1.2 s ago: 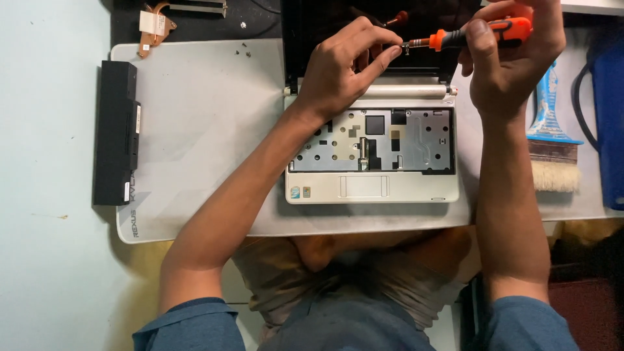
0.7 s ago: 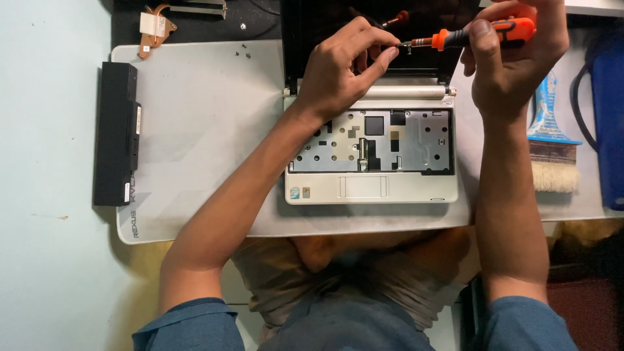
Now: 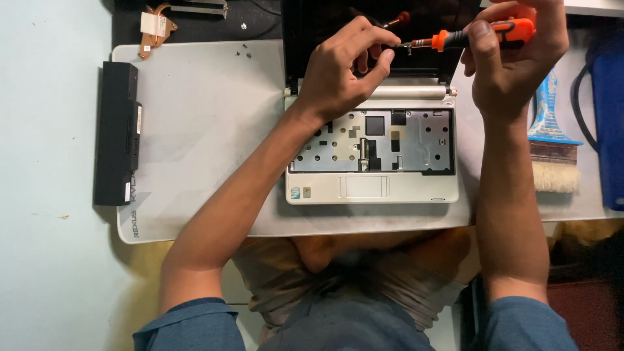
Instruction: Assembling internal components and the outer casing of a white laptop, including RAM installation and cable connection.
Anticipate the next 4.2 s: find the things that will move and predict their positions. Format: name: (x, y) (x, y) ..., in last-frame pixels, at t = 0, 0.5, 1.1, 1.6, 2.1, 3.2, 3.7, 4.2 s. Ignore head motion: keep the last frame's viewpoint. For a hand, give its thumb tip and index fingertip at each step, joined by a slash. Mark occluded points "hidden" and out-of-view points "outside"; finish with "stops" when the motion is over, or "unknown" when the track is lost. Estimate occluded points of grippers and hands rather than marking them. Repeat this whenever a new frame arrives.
orange and black screwdriver: (472, 36) (470, 37) (466, 41) (464, 41) (468, 40) (462, 40) (466, 30) (552, 30)
left hand: (391, 55)/(397, 47) (395, 52)/(396, 52) (393, 54)/(395, 53) (393, 54)/(391, 54) (396, 55)/(395, 52) (391, 48)/(390, 47) (394, 42)/(389, 18) (367, 27)/(357, 40)
right hand: (479, 19)/(496, 8) (478, 19)/(494, 8) (474, 22)/(490, 5) (471, 28)/(482, 8) (475, 24)/(488, 7) (465, 43)/(478, 2) (475, 14)/outside (539, 25)/(562, 20)

